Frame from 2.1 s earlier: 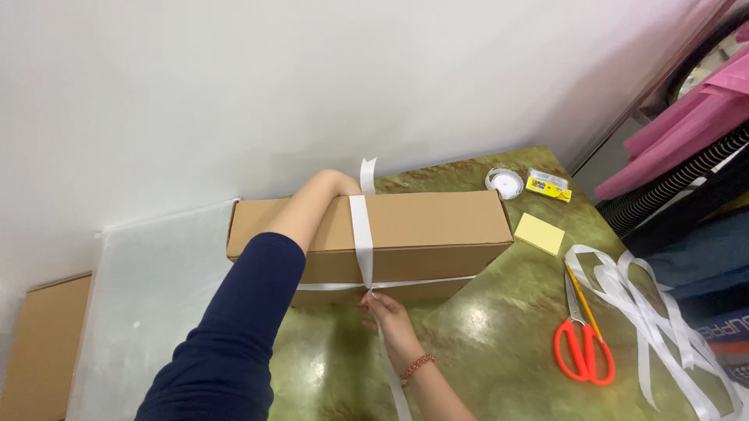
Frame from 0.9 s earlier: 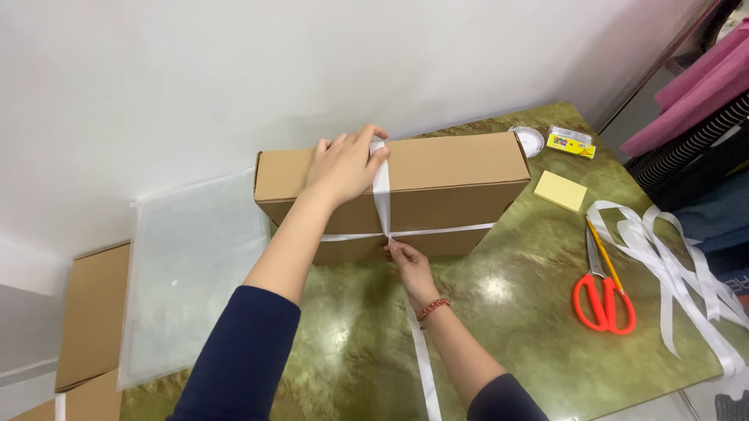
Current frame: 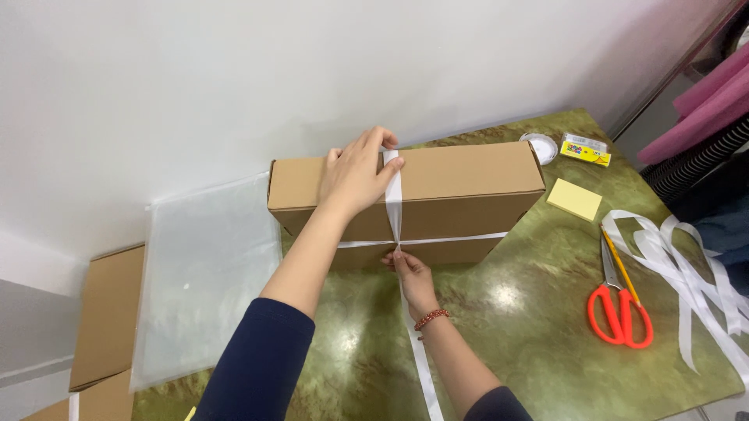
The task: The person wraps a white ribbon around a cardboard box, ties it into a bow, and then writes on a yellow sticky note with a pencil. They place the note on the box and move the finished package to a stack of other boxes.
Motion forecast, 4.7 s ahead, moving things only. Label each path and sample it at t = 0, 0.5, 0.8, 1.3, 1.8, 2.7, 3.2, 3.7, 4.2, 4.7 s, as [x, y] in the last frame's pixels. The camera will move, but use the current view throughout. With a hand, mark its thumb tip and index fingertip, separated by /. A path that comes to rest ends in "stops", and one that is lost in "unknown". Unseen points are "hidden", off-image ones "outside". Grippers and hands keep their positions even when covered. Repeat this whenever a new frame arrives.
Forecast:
brown cardboard box: [405, 206] [407, 207] [406, 203] [402, 198] [400, 196] [368, 183] [343, 275] [244, 290] [239, 288] [255, 320]
white ribbon piece: [398, 242] [397, 242] [397, 240] [395, 234] [397, 234] [370, 245] [336, 374] [280, 354] [272, 337] [281, 404]
left hand: [397, 164]/[392, 147] [406, 161]/[406, 151] [410, 212]/[401, 150] [409, 200]/[400, 137] [412, 198]/[401, 134] [307, 193]/[289, 130] outside/[175, 310] outside/[12, 369] [84, 419]/[42, 354] outside/[57, 386]
right hand: [396, 251]/[387, 253] [396, 251]/[387, 251] [395, 252]/[388, 251] [396, 247]/[389, 251] [395, 260]/[387, 262] [437, 311]/[435, 322] [449, 300]/[447, 299] [436, 286]/[432, 287] [405, 288]/[407, 280] [395, 282]/[414, 273]

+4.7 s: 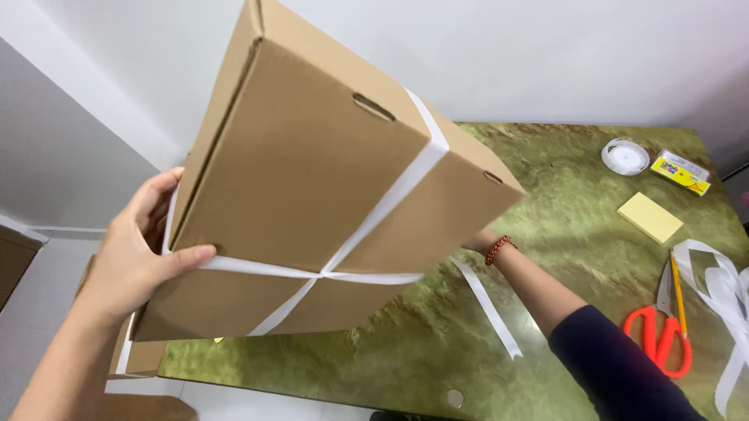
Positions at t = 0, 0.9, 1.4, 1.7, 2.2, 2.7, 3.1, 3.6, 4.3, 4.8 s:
brown cardboard box: [322, 199] [413, 362] [410, 331] [418, 313] [423, 294] [427, 287] stops
white ribbon piece: [322, 275] [319, 352] [368, 288] [382, 280] [393, 279] [397, 280] [400, 280] [412, 283] [416, 274] [411, 263]
left hand: [213, 250]/[192, 173] [351, 411]/[335, 309] [394, 393]/[409, 376] [411, 374]/[418, 371] [405, 366]/[424, 360] [400, 334]/[409, 316] [411, 318]/[401, 298] [419, 299]/[406, 300] [411, 273]/[411, 276] [415, 238]/[408, 234]
right hand: [439, 230]/[459, 226] [415, 260]/[413, 263] [406, 238]/[409, 219] [414, 247]/[426, 240] [419, 260]/[411, 258] [420, 262]/[410, 261] [420, 264]/[410, 262] [419, 272]/[406, 263] [427, 270]/[412, 255] [407, 271]/[411, 267]

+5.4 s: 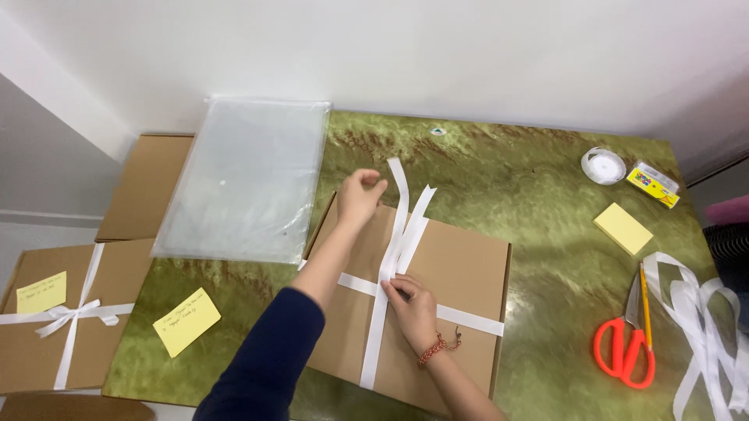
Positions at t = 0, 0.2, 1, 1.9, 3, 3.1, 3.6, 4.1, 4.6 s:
left hand: [384, 181]/[380, 177] [366, 271]/[369, 271] [379, 285]/[383, 291] [357, 288]/[375, 273] [388, 276]/[383, 268] [389, 277]/[386, 270] [392, 275]/[390, 270] [388, 273]/[391, 271] [397, 272]/[396, 271]
right hand: [384, 284]/[384, 293] [385, 284]/[384, 295] [385, 304]/[390, 273] [349, 334]/[345, 302] [400, 238]/[383, 230] [392, 234]/[379, 226] [379, 251]/[383, 248] [395, 274]/[398, 277] [387, 266]/[388, 267]

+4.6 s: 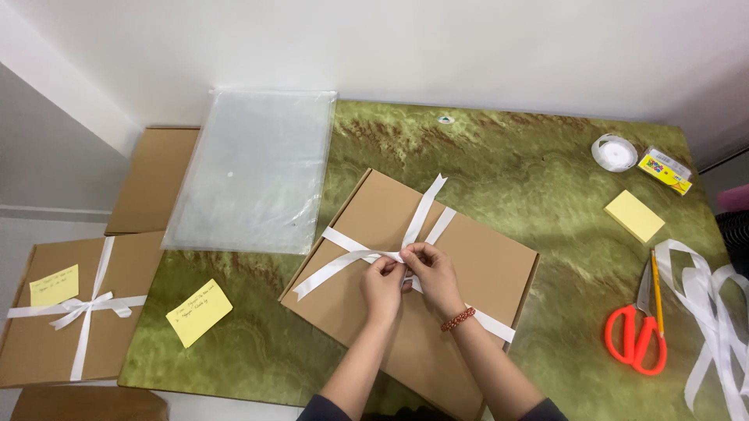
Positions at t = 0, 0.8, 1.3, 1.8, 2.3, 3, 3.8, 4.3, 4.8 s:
white ribbon piece: [404, 260] [399, 259] [403, 259] [405, 259] [401, 261] [405, 269] [421, 280] [409, 283] [404, 286]
left hand: [406, 260]/[406, 259] [398, 250]/[401, 258] [403, 250]/[404, 256] [405, 253]/[406, 255] [406, 248]/[404, 258] [411, 276]/[416, 294] [417, 285]/[423, 293] [391, 282]/[391, 289] [375, 280]/[370, 289]
right hand: [397, 254]/[398, 254] [426, 251]/[434, 245] [416, 218]/[425, 225] [406, 222]/[428, 214] [410, 265]/[400, 250] [414, 261]/[420, 265] [428, 271]/[423, 266] [430, 277]/[435, 276] [433, 322]/[433, 331]

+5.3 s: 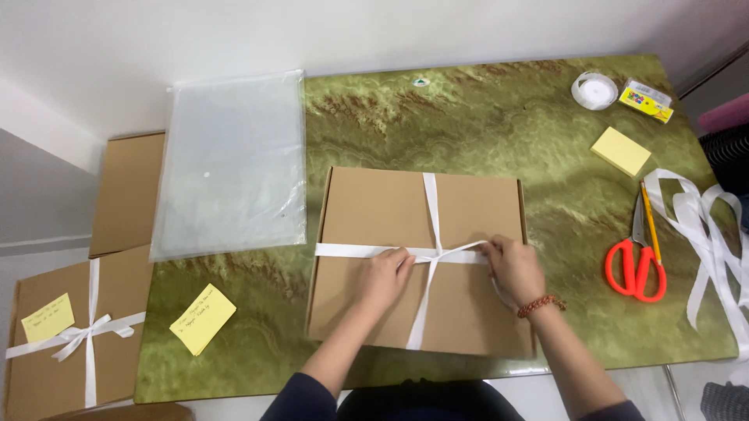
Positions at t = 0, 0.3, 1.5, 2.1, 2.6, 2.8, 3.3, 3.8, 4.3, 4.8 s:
white ribbon piece: [437, 255] [430, 249] [430, 251] [427, 252] [428, 252] [429, 253] [430, 247] [428, 246] [431, 244] [432, 240]
left hand: [411, 259]/[409, 266] [409, 245]/[406, 255] [408, 230]/[394, 236] [395, 251]/[391, 254] [396, 253]/[395, 255] [395, 251]/[394, 253] [403, 229]/[399, 237] [409, 209]/[412, 219] [424, 221]/[428, 220] [427, 233]/[432, 229]
right hand: [485, 247]/[486, 258] [475, 247]/[475, 252] [459, 290]/[468, 307] [475, 251]/[477, 261] [479, 249]/[473, 253] [483, 251]/[477, 257] [486, 237]/[480, 252] [457, 233]/[449, 232] [444, 234]/[440, 214] [433, 239]/[435, 226]

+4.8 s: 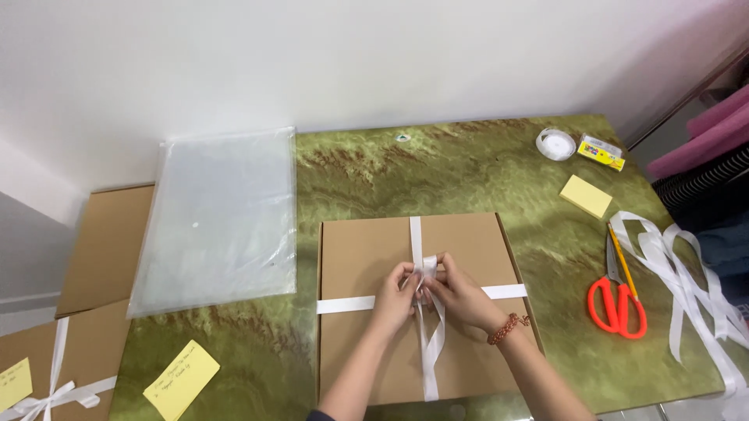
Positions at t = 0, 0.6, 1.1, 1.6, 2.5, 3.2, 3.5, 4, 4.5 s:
left hand: [418, 278]/[423, 274] [421, 279]/[422, 271] [424, 277]/[425, 270] [424, 279]/[427, 274] [416, 272]/[422, 273] [436, 298]/[432, 277] [422, 288]/[426, 274] [415, 283]/[415, 270] [421, 296]/[421, 279]
right hand: [426, 283]/[427, 270] [420, 286]/[430, 273] [415, 285]/[416, 233] [420, 280]/[416, 259] [420, 282]/[419, 282] [427, 278]/[427, 273] stops

